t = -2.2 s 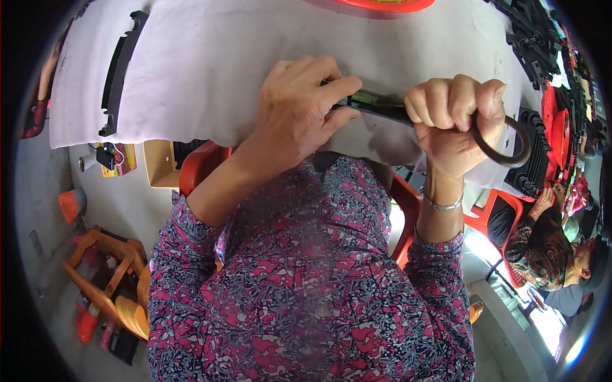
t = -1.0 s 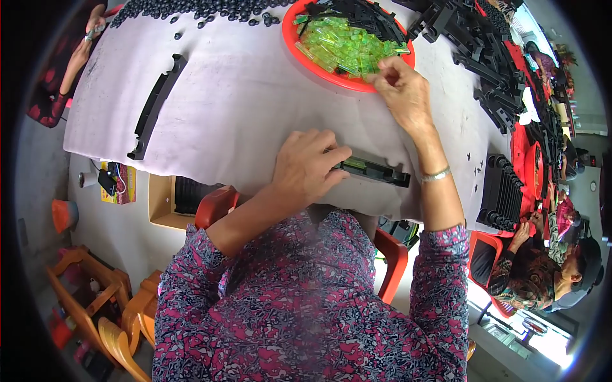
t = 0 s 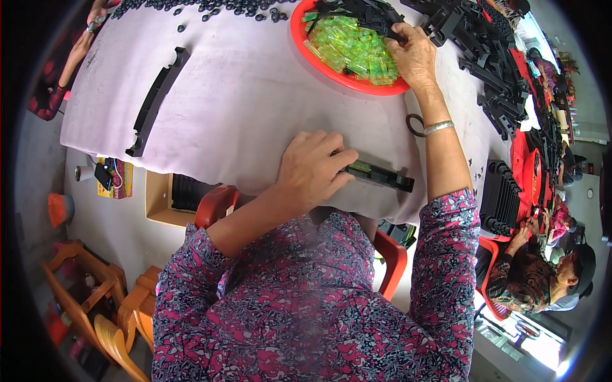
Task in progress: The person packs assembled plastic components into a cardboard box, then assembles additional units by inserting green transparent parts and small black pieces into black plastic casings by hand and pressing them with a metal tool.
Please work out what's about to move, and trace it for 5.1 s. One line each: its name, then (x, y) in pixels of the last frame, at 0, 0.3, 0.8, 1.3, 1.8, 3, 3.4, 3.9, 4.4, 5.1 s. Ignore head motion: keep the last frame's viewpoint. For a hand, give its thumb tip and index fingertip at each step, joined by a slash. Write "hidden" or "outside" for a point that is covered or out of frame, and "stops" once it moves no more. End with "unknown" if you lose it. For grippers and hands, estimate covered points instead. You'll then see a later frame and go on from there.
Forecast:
small flat black piece: hidden (394, 39) (379, 140) (378, 147) (378, 156) (365, 169) (368, 170) (368, 171) (371, 174) hidden
left hand: (346, 179)/(352, 158) (347, 178)/(352, 159) (355, 161)/(354, 130) (368, 150)/(368, 145) (364, 160)/(364, 155) (349, 184)/(355, 163) (346, 185)/(356, 167) (339, 181)/(353, 175) (337, 184)/(352, 177) (334, 187)/(350, 176)
right hand: (386, 38)/(392, 28) (395, 39)/(396, 34) (389, 134)/(384, 135) (382, 142)/(383, 141) (386, 155)/(389, 163) (379, 168)/(383, 186) (380, 169)/(386, 185) (378, 173)/(385, 184) (386, 185)/(391, 186) (360, 190)/(362, 176)

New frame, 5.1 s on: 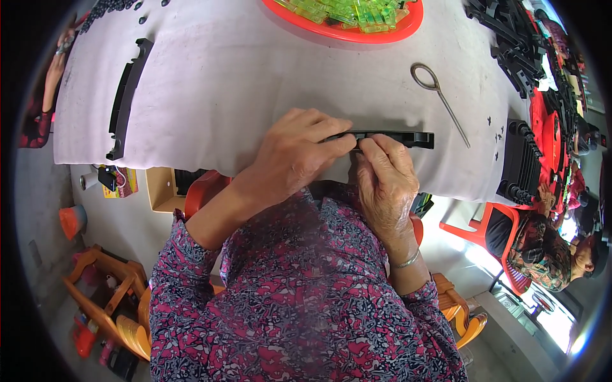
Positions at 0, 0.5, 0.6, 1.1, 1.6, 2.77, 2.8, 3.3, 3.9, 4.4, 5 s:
metal rod tool with ring handle: (443, 99) (443, 99) (443, 99) (443, 99) (443, 99) (480, 139) (472, 136) (461, 138) (460, 137) (460, 122) (462, 124)
long black plastic casing: (361, 137) (361, 135) (358, 133) (366, 138) (373, 137) (371, 136) (372, 135) (371, 136) (377, 137) (382, 140) (382, 141)
left hand: (332, 156)/(349, 142) (332, 155)/(347, 140) (333, 154)/(347, 139) (351, 144)/(359, 128) (370, 136)/(374, 126) (370, 132)/(375, 120) (369, 132)/(375, 120) (370, 134)/(378, 120) (377, 136)/(388, 123) (407, 137)/(407, 129) (404, 135)/(403, 129)
right hand: (364, 157)/(364, 141) (364, 156)/(360, 145) (365, 155)/(360, 144) (415, 145)/(416, 137) (407, 144)/(413, 135) (550, 132)/(516, 149) (538, 122)/(503, 143) (516, 116)/(474, 145) (508, 104)/(465, 139) (493, 74)/(467, 121) (492, 78)/(466, 122)

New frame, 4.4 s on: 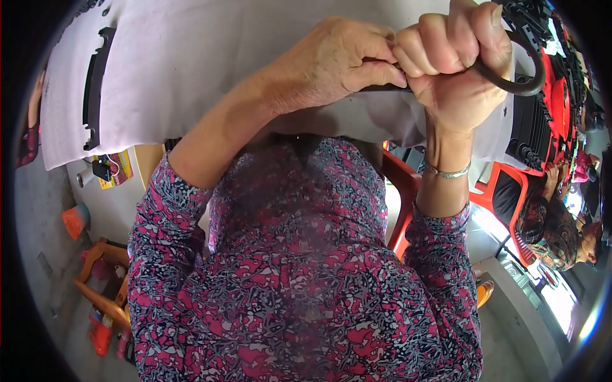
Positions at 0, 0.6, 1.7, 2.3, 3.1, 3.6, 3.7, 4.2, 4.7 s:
metal rod tool with ring handle: (464, 59) (466, 61) (459, 67) (460, 65) (454, 59) (499, 65) (473, 54) (443, 51) (443, 51)
long black plastic casing: (368, 87) (368, 88) (361, 82) (364, 83) (361, 86) (355, 84) (352, 85) (329, 88) (327, 87)
left hand: (399, 82)/(400, 75) (396, 81)/(395, 74) (350, 78)/(356, 67) (356, 81)/(366, 67) (355, 84)/(364, 71) (342, 83)/(355, 63) (330, 90)/(341, 64) (311, 104)/(317, 72) (315, 105)/(322, 72)
right hand: (499, 8)/(472, 59) (498, 12)/(471, 61) (519, 44)/(491, 76) (517, 40)/(487, 77) (510, 43)/(481, 75) (514, 28)/(508, 58) (462, 21)/(458, 48) (385, 95)/(403, 80) (360, 119)/(392, 81)

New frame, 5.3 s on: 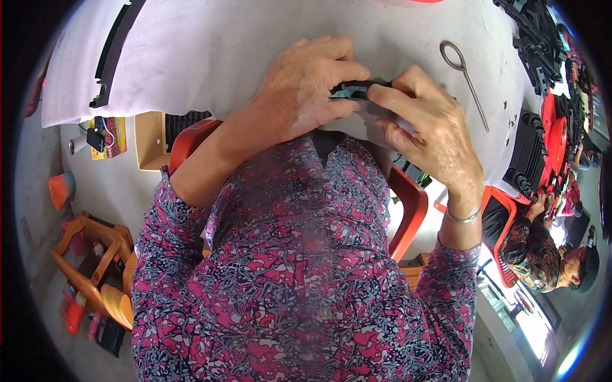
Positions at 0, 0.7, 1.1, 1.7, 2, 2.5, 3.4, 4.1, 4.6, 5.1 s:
metal rod tool with ring handle: (467, 78) (467, 78) (467, 78) (463, 80) (458, 97) (472, 110) (527, 147) (485, 135) (486, 143) (477, 151)
long black plastic casing: (354, 90) (355, 95) (364, 91) (374, 88) (373, 64) (390, 73) (406, 109) (397, 107) hidden hidden
left hand: (350, 102)/(362, 73) (352, 111)/(362, 84) (347, 105)/(359, 79) (348, 93)/(366, 71) (343, 43)/(371, 37) (402, 99)/(388, 20) (366, 99)/(417, 67) (415, 79)/(448, 52) (431, 124)/(466, 105) (425, 131)/(442, 114)
right hand: (390, 118)/(383, 92) (392, 114)/(382, 101) (403, 98)/(401, 72) (441, 49)/(460, 47) (440, 59)/(452, 67) (474, 75)/(463, 78) (595, 174)/(559, 174) (548, 121)/(508, 147) (538, 124)/(494, 153) (509, 122)/(478, 164)

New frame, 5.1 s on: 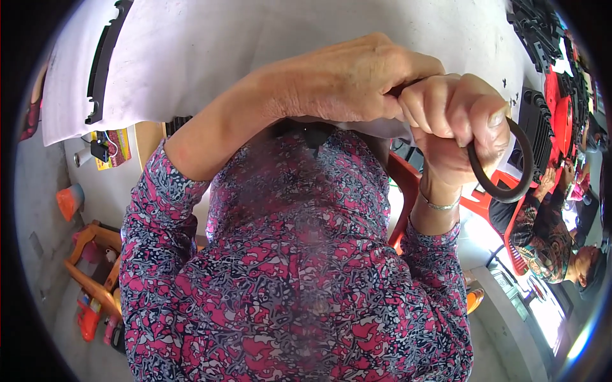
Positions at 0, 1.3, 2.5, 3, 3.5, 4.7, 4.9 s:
metal rod tool with ring handle: (464, 134) (477, 117) (514, 91) (452, 44) stops
left hand: (410, 115)/(429, 96) (344, 113)/(368, 105) (339, 105)/(366, 98) (330, 105)/(351, 78) (336, 106)/(351, 82) (342, 103)/(354, 82) (345, 105)/(351, 91)
right hand: (495, 97)/(468, 148) (534, 96)/(497, 130) (552, 66)/(535, 92) (459, 35)/(457, 26) (386, 132)/(401, 105) (374, 119)/(365, 109) (374, 117)/(368, 112)

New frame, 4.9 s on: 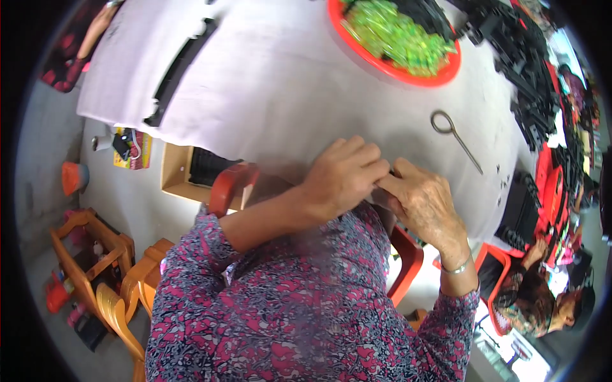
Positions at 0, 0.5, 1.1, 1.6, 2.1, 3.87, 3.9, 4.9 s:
long black plastic casing: (390, 173) (355, 169) (189, 68) (194, 69) (188, 69) stops
long black plastic casing: hidden hidden hidden (467, 25) (465, 25) (374, 133) (373, 134) (382, 158)
green transparent piece: hidden hidden hidden hidden hidden (425, 70) (427, 70) (392, 163)
left hand: (374, 182)/(381, 173) (346, 172)/(346, 154) (183, 96)/(163, 86) (183, 95)/(164, 86) (180, 98)/(151, 82) (361, 143)/(367, 115) (361, 143)/(367, 115) (372, 169)/(381, 145)
right hand: (393, 195)/(390, 190) (382, 192)/(377, 175) (469, 120)/(466, 123) (492, 70)/(489, 73) (450, 23)/(461, 43) (430, 71)/(437, 70) (429, 70)/(437, 69) (403, 173)/(403, 160)

